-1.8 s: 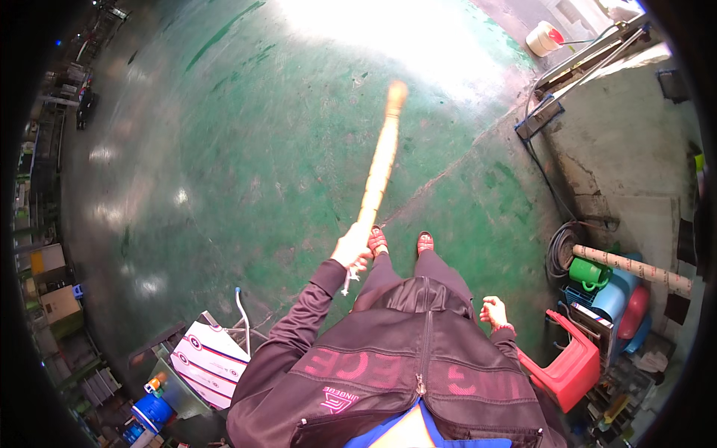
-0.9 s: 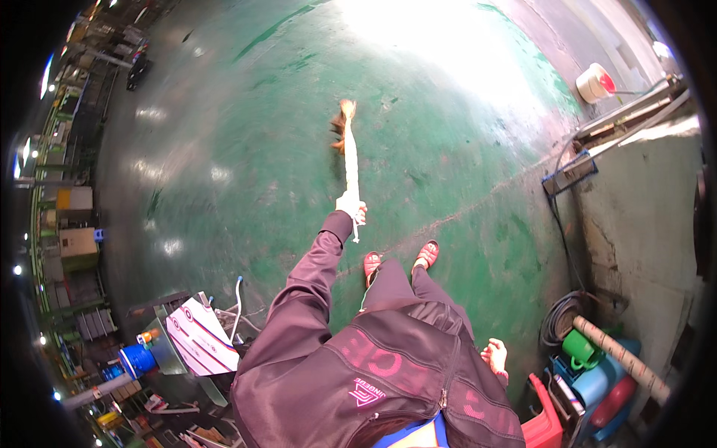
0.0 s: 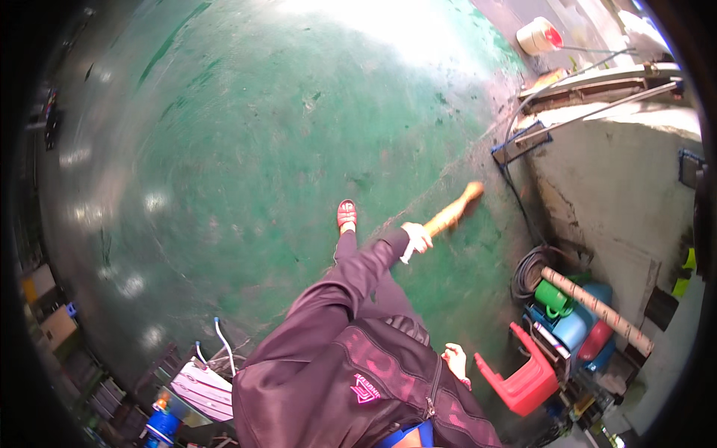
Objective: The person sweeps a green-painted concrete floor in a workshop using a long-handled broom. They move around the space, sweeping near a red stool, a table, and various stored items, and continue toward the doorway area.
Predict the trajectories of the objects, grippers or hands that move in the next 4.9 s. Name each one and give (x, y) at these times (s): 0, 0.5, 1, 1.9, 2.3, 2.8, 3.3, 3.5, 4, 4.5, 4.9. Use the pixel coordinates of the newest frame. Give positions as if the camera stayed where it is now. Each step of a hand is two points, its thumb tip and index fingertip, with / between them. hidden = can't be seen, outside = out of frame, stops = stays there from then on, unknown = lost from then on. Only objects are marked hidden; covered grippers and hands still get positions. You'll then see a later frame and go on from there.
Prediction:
long-handled straw broom: (448, 215) (275, 118) (441, 148) (475, 86) (540, 127) (579, 229) (567, 220) (557, 200) (570, 210) (561, 211) (543, 196)
left hand: (428, 244)/(424, 243) (283, 170)/(280, 170) (378, 216)/(384, 197) (451, 123)/(449, 116) (510, 136)/(509, 131) (541, 188)/(537, 185) (416, 180)/(414, 176) (464, 181)/(461, 178) (469, 181)/(466, 177) (482, 183)/(481, 179) (453, 155)/(453, 152)
right hand: (448, 350)/(448, 344) (460, 305)/(459, 299) (464, 305)/(463, 302) (523, 246)/(520, 242) (523, 137)/(500, 140) (566, 237)/(565, 239) (556, 226)/(554, 229) (551, 230)/(548, 232) (560, 228)/(559, 231) (559, 248)/(554, 247) (538, 210)/(538, 211)

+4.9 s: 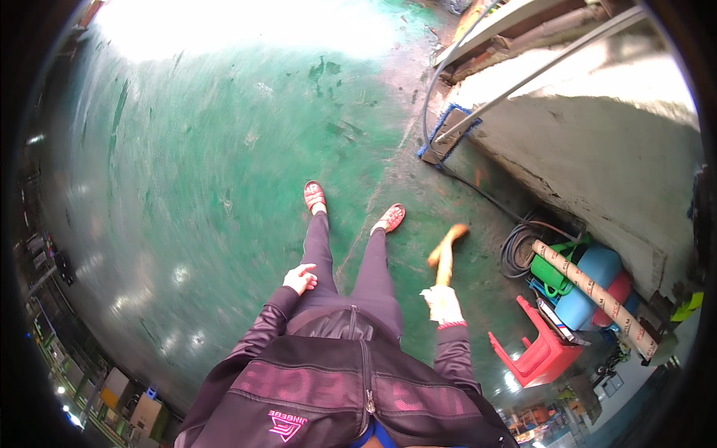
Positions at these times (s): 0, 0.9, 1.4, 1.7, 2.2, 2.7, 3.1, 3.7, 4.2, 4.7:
long-handled straw broom: (445, 264) (371, 137) (260, 125) (342, 102) (318, 87) (328, 149) (324, 190) (271, 81) outside (323, 17)
left hand: (309, 277)/(314, 266) (262, 285)/(264, 273) (263, 266)/(265, 256) (254, 251)/(256, 242) (271, 272)/(273, 262) (245, 259)/(248, 248) (242, 284)/(243, 273) (232, 273)/(230, 263) (212, 195)/(215, 188) (239, 168)/(245, 161)
right hand: (434, 289)/(433, 290) (318, 181)/(324, 187) (290, 190)/(294, 186) (335, 168)/(341, 165) (316, 145)/(320, 148) (355, 238)/(349, 236) (332, 254)/(334, 252) (300, 157)/(304, 157) (427, 23)/(426, 27) (329, 59)/(342, 53)

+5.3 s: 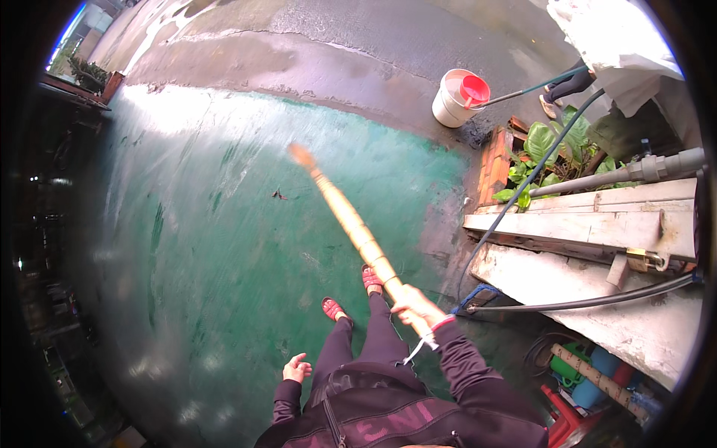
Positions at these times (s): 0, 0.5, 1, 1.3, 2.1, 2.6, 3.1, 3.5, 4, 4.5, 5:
long-handled straw broom: (354, 227) (423, 189) (239, 267) (234, 249) (345, 145) (188, 203) (183, 233) (194, 284) (175, 304) (188, 337) (209, 386)
left hand: (303, 365)/(304, 355) (296, 388)/(295, 379) (311, 396)/(307, 389) (284, 369)/(284, 363) (237, 348)/(238, 340) (234, 328)/(237, 325) (217, 234)/(221, 234) (203, 298)/(204, 297) (193, 316)/(196, 314) (199, 341)/(200, 342) (225, 374)/(227, 372)
right hand: (396, 308)/(401, 296) (421, 225)/(419, 229) (284, 290)/(285, 292) (284, 297)/(288, 295) (342, 167)/(342, 170) (212, 217)/(213, 220) (185, 266)/(192, 272) (302, 219)/(305, 215) (222, 245)/(226, 242) (258, 206)/(258, 206) (164, 230)/(166, 230)

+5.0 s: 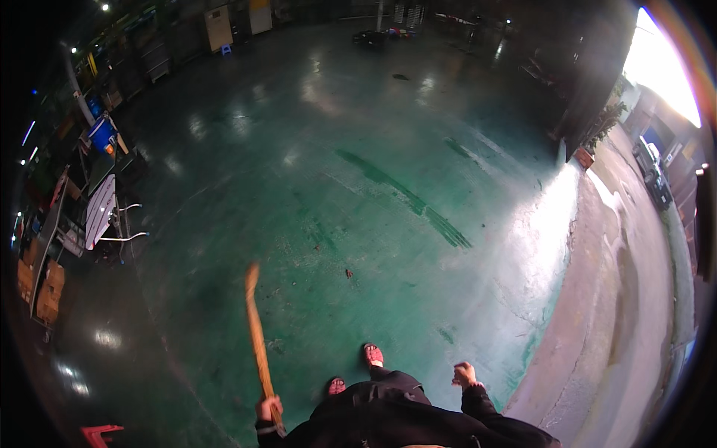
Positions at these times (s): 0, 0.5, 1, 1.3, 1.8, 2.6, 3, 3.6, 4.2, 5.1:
long-handled straw broom: (258, 342) (271, 421) (333, 298) (328, 282) (340, 336) (294, 320) (247, 412) (284, 255) (206, 369) (254, 214)
left hand: (274, 398)/(276, 398) (285, 425)/(287, 432) (369, 327)/(365, 333) (332, 320)/(340, 314) (350, 379)/(342, 383) (314, 377)/(313, 373) (267, 414)/(268, 423) (295, 277)/(294, 282) (247, 392)/(244, 398) (269, 230)/(266, 234)
right hand: (456, 371)/(454, 368) (452, 353)/(449, 351) (459, 360)/(456, 357) (467, 354)/(463, 351) (447, 352)/(443, 349) (460, 337)/(456, 336) (422, 317)/(419, 315) (406, 327)/(403, 323) (351, 284)/(349, 283) (344, 226)/(342, 227)

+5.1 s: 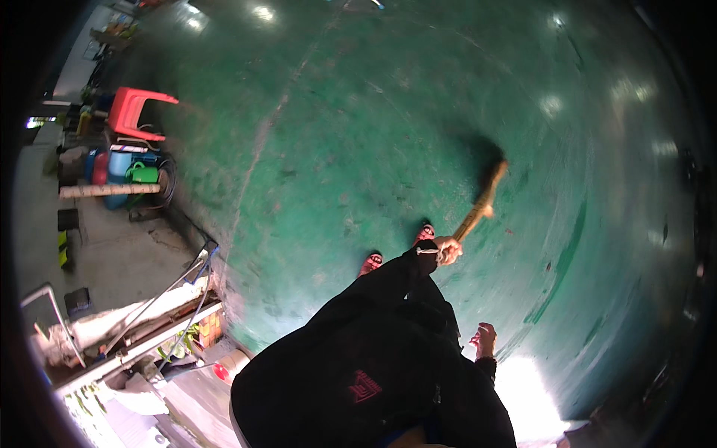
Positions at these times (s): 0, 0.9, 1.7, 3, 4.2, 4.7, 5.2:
long-handled straw broom: (474, 216) (259, 196) (459, 101) (313, 117) (362, 12) (363, 10) (525, 13)
left hand: (458, 251)/(451, 251) (281, 208)/(275, 219) (444, 129)/(436, 128) (351, 151)/(348, 154) (377, 40)/(375, 42) (384, 32)/(381, 34) (511, 19)/(509, 19)
right hand: (480, 330)/(480, 324) (509, 262)/(509, 258) (496, 238)/(495, 235) (556, 203)/(555, 201) (543, 141)/(541, 139) (547, 70)/(545, 70) (534, 128)/(531, 128)

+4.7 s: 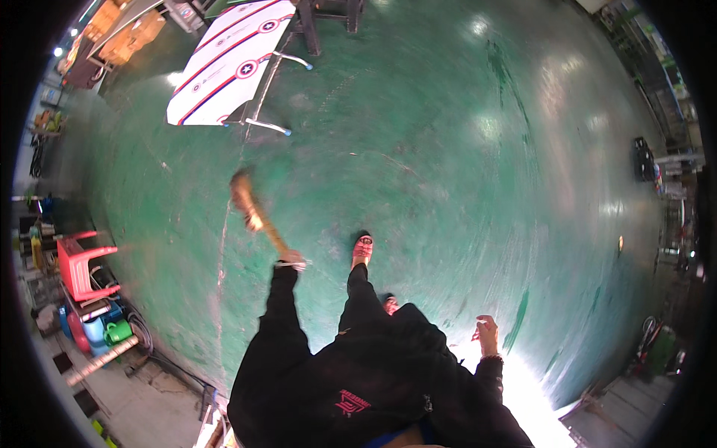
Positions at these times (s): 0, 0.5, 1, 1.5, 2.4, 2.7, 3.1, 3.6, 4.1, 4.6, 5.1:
long-handled straw broom: (264, 224) (475, 210) (462, 145) (461, 142) (530, 272) (509, 264) (567, 210) (520, 300) (492, 314) (548, 316) (460, 386)
left hand: (298, 257)/(295, 262) (452, 239)/(449, 240) (440, 198)/(435, 197) (458, 161)/(450, 162) (520, 229)/(518, 228) (501, 239)/(504, 229) (552, 190)/(553, 191) (516, 251)/(518, 245) (499, 278)/(499, 277) (538, 296)/(540, 295) (468, 363)/(470, 363)
right hand: (479, 327)/(478, 320) (457, 360)/(455, 357) (521, 290)/(521, 284) (470, 338)/(469, 336) (451, 297)/(450, 296) (464, 304)/(463, 304) (435, 290)/(433, 290) (430, 293)/(429, 294) (395, 325)/(396, 325) (394, 320)/(395, 321) (442, 343)/(441, 343)

